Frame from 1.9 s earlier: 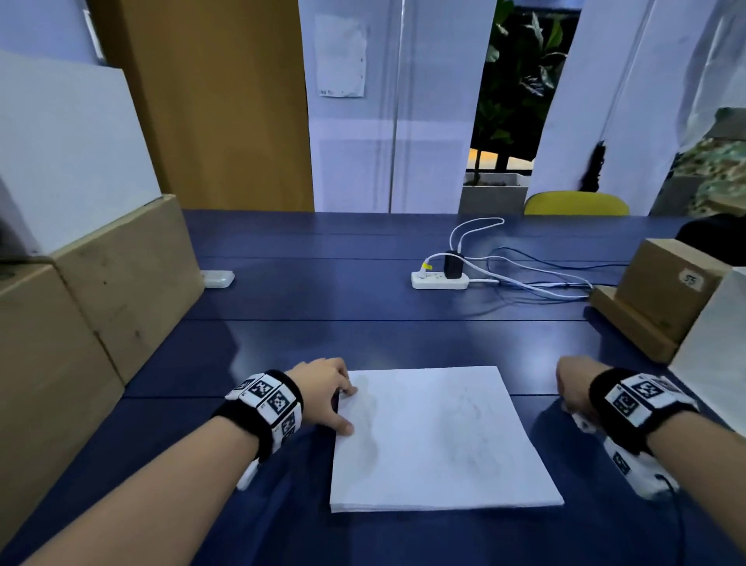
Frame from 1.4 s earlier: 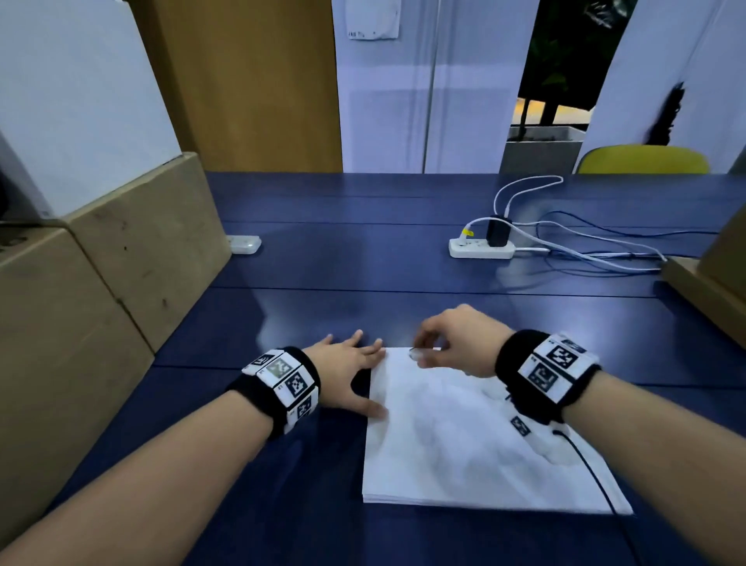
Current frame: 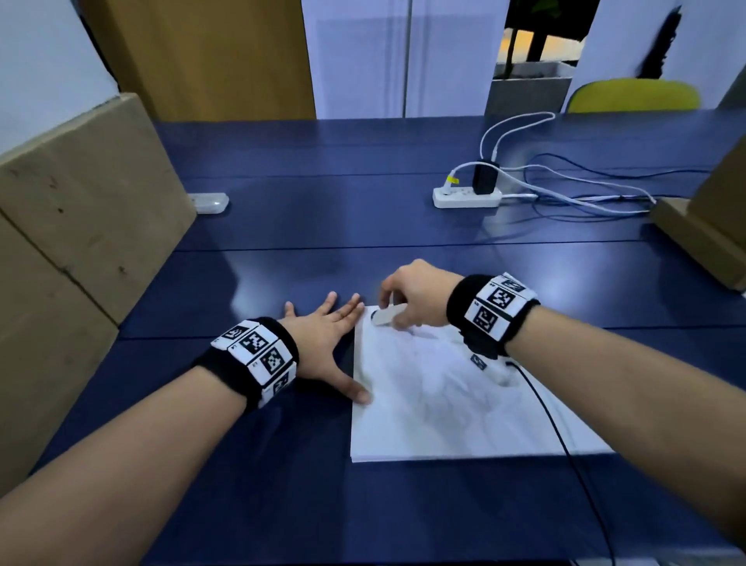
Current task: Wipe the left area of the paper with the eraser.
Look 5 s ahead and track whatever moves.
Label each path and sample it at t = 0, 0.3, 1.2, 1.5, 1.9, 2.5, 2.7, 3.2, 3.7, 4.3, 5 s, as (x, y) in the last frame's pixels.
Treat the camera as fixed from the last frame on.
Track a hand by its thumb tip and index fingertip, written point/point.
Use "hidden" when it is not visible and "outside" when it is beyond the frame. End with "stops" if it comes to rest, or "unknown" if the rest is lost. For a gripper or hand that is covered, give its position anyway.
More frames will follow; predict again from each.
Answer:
small white eraser: (389, 314) (385, 314) (388, 310) (390, 313) (390, 331) (394, 324) (393, 335) (397, 306) (397, 318) (397, 343) (402, 351)
right hand: (395, 323)/(385, 313) (390, 321)/(384, 316) (390, 317)/(387, 310) (393, 322)/(390, 314) (396, 338)/(388, 331) (398, 331)/(390, 325) (397, 340)/(390, 332) (400, 314)/(395, 307) (398, 329)/(392, 319) (403, 348)/(393, 339) (407, 356)/(400, 348)

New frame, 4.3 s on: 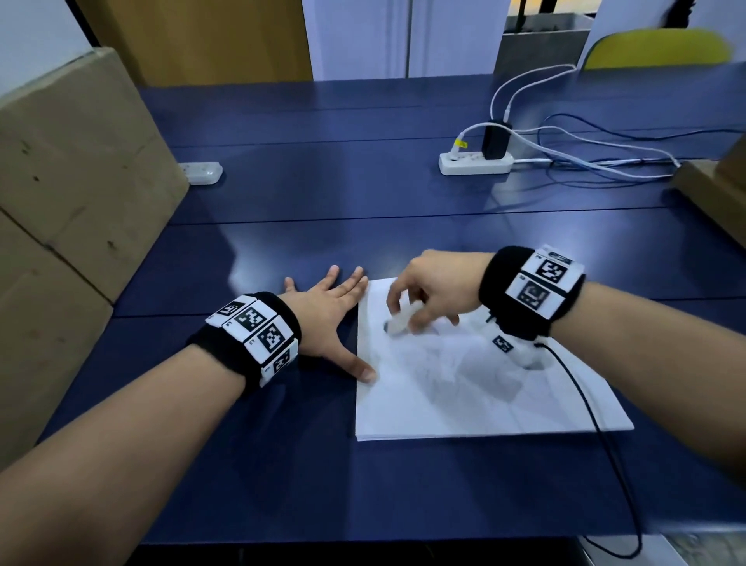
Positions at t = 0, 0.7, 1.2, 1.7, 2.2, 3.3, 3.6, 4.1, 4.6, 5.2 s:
small white eraser: (403, 319) (409, 327) (409, 325) (408, 283) (412, 277) (415, 315) (423, 325) (420, 329) (411, 295) (418, 283)
left hand: (374, 381)/(364, 280) (373, 382)/(365, 280) (373, 382)/(364, 280) (373, 382)/(364, 281) (373, 383)/(365, 280) (375, 383)/(374, 288) (376, 383)/(375, 287) (378, 384)/(375, 300) (376, 381)/(377, 287) (373, 380)/(377, 282)
right hand: (409, 324)/(399, 315) (413, 333)/(406, 324) (413, 330)/(407, 323) (414, 292)/(409, 288) (416, 284)/(411, 279) (422, 323)/(413, 312) (430, 329)/(419, 320) (428, 335)/(415, 324) (421, 306)/(412, 295) (423, 291)/(417, 283)

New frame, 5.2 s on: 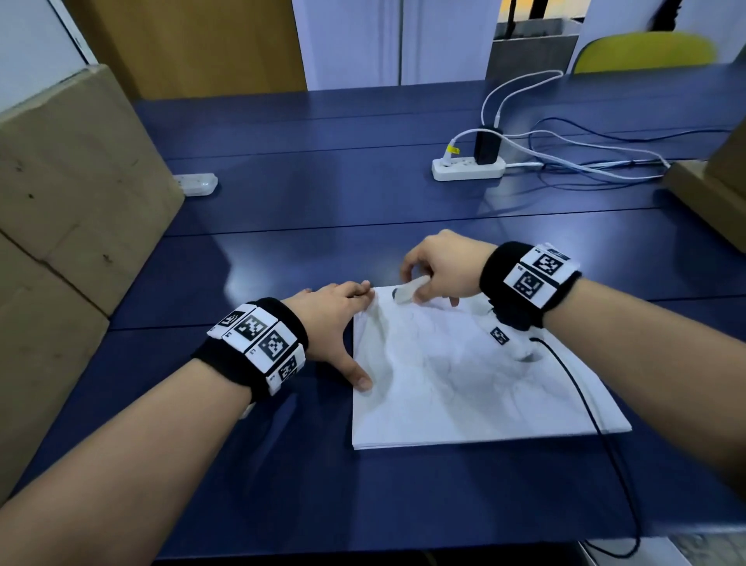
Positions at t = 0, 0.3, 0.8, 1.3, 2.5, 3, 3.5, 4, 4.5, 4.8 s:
small white eraser: (411, 289) (411, 290) (411, 282) (412, 298) (417, 284) (421, 299) (429, 337) (428, 324) (421, 290) (428, 324)
right hand: (417, 297)/(411, 289) (418, 299)/(413, 290) (414, 290)/(410, 282) (421, 307)/(414, 297) (421, 292)/(417, 283) (430, 307)/(422, 297) (440, 339)/(429, 329) (434, 332)/(429, 319) (426, 300)/(420, 292) (435, 330)/(426, 318)

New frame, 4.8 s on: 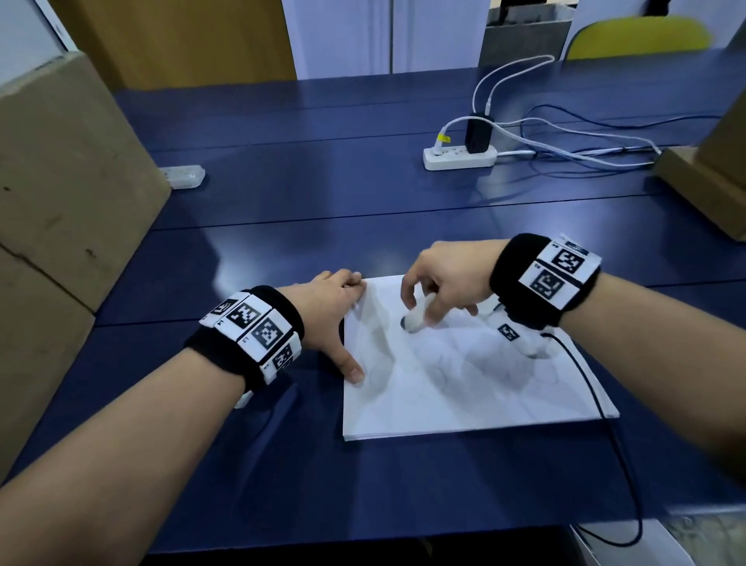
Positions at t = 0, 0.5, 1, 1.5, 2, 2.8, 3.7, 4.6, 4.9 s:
small white eraser: (418, 314) (412, 277) (413, 290) (422, 320) (416, 289) (422, 300) (420, 273) (424, 270) (423, 299)
left hand: (360, 381)/(361, 281) (360, 380)/(360, 282) (360, 381)/(360, 284) (361, 380)/(363, 279) (361, 380)/(365, 280) (362, 382)/(364, 283) (363, 385)/(382, 292) (377, 370)/(383, 290) (375, 376)/(380, 291)
right hand: (425, 320)/(416, 308) (420, 288)/(412, 279) (423, 299)/(415, 291) (427, 328)/(421, 315) (423, 301)/(418, 290) (422, 308)/(422, 296) (425, 282)/(427, 273) (426, 275)/(430, 267) (431, 305)/(433, 293)

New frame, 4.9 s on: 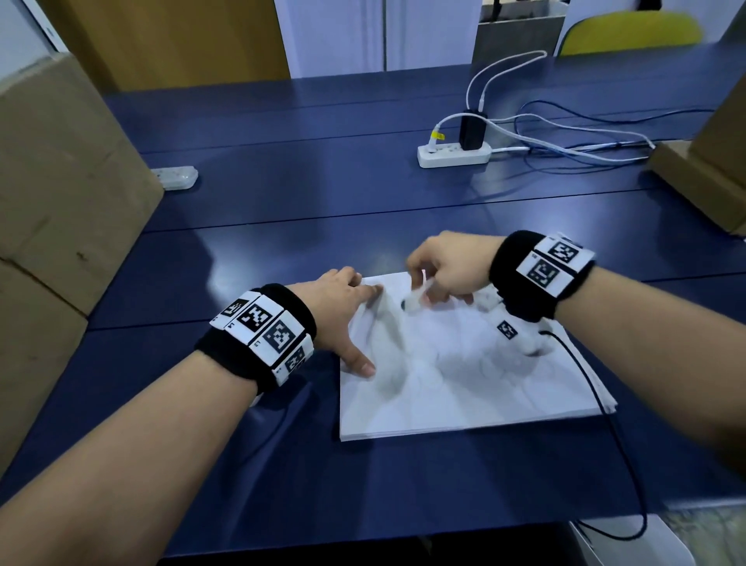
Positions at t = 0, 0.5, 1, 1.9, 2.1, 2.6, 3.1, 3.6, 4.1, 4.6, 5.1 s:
small white eraser: (418, 298) (418, 272) (423, 285) (431, 320) (425, 268) (432, 276) (435, 325) (430, 302) (429, 270) (430, 289) (436, 320)
left hand: (371, 376)/(375, 290) (370, 377)/(376, 292) (370, 377)/(376, 290) (371, 373)/(363, 278) stops
right hand: (426, 303)/(428, 292) (413, 274)/(423, 268) (422, 287)/(431, 282) (430, 312)/(436, 307) (424, 271)/(431, 267) (427, 280)/(439, 274) (436, 319)/(442, 312) (427, 302)/(437, 292) (420, 276)/(433, 268) (429, 290)/(438, 283) (434, 319)/(442, 312)

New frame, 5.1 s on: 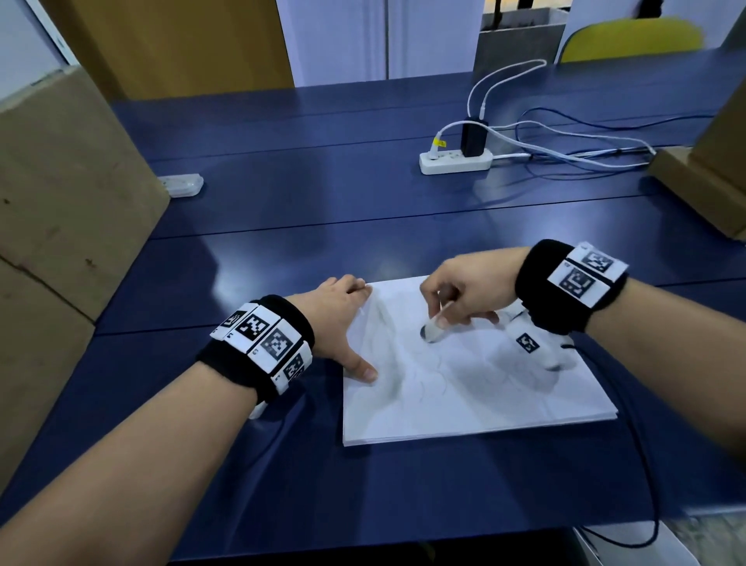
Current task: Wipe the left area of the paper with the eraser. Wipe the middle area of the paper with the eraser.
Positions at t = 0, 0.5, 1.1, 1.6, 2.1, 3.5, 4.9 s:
small white eraser: (438, 326) (435, 293) (443, 311) (402, 348) (389, 393) (388, 343) (402, 402)
left hand: (373, 377)/(366, 282) (374, 380)/(366, 284) (373, 377)/(356, 288) (358, 434)/(352, 318) stops
right hand: (436, 324)/(444, 317) (431, 295)/(444, 288) (433, 314)/(447, 308) (397, 366)/(396, 347) (396, 401)/(380, 386) (387, 355)/(384, 339) (411, 415)/(399, 399)

